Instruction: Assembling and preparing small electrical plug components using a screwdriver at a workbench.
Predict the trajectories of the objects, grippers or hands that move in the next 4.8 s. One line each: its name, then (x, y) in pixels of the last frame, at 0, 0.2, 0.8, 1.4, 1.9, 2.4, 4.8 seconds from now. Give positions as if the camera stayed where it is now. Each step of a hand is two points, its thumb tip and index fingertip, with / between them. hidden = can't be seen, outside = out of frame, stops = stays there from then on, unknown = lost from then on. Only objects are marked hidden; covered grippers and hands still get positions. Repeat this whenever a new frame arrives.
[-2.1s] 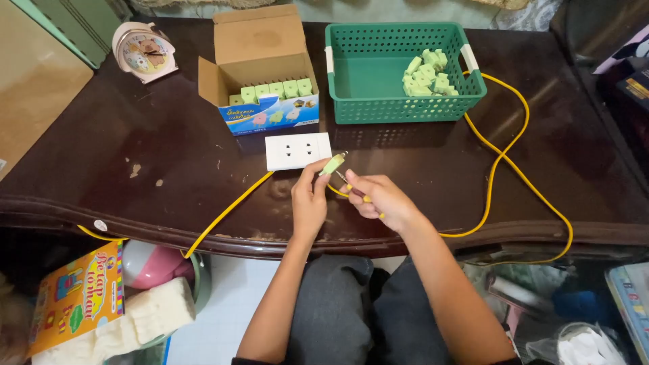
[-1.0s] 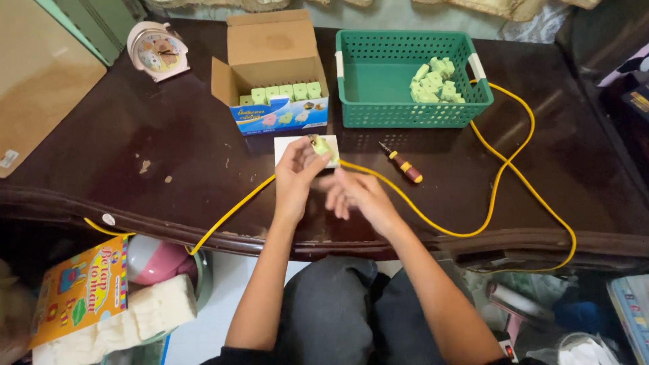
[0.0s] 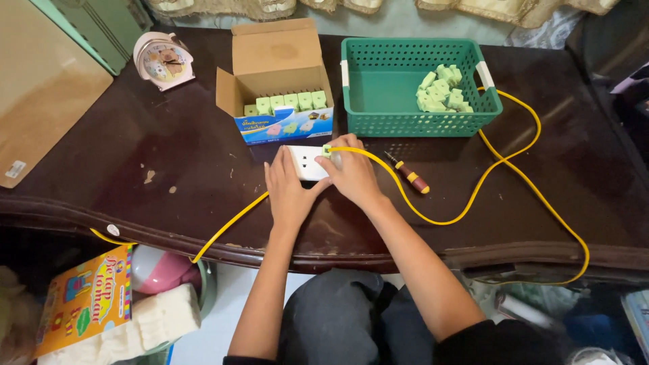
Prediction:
left hand: (335, 180)/(287, 147) (332, 181)/(286, 148) (331, 181)/(286, 149) (332, 181)/(287, 150) (332, 181)/(287, 150) (358, 216)/(355, 194) outside/(524, 358)

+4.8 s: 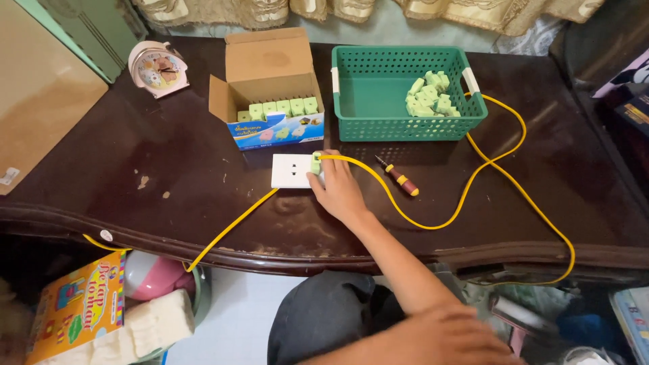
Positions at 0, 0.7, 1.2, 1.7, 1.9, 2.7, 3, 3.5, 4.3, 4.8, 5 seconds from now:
left hand: outside/(509, 354) (404, 325)/(468, 313) (309, 204)/(286, 162) (324, 186)/(277, 156) (323, 184)/(277, 154) (320, 180)/(277, 153) stops
right hand: (309, 176)/(318, 160) (309, 176)/(320, 173) (311, 177)/(316, 157) (311, 175)/(316, 155) (312, 171)/(317, 154) stops

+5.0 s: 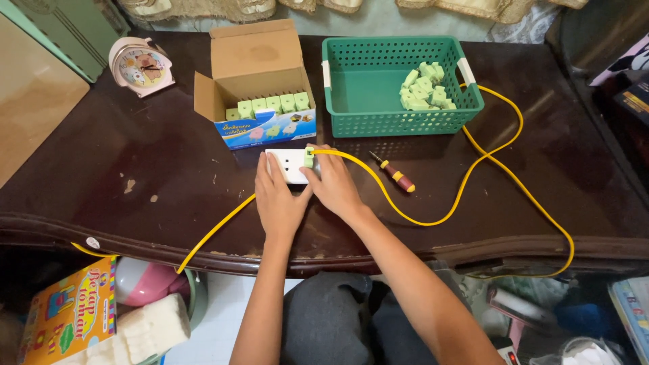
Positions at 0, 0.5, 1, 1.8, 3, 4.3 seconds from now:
light green plug with yellow cord: (309, 157) (309, 158) (309, 158) (308, 157) (309, 158) (323, 139)
right hand: (304, 171)/(309, 148) (304, 171)/(309, 148) (304, 171)/(309, 150) (304, 169)/(309, 150) (305, 170)/(310, 151) (312, 150)/(323, 128)

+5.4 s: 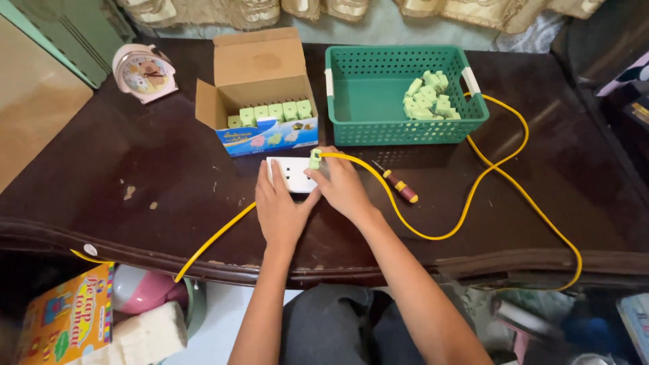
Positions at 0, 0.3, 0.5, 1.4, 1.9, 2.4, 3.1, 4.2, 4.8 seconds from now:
right hand: (307, 171)/(314, 150) (305, 178)/(308, 157) (302, 180)/(308, 162) (303, 183)/(311, 168) (305, 179)/(311, 161) stops

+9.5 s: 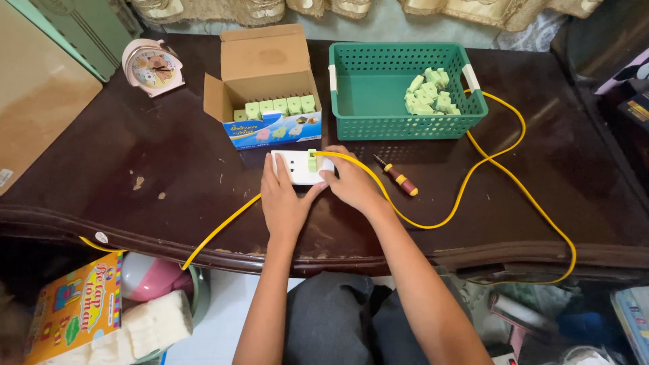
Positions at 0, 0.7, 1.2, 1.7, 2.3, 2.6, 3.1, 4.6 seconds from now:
right hand: (324, 173)/(323, 156) (320, 174)/(318, 155) (314, 178)/(314, 145) (309, 176)/(312, 147) stops

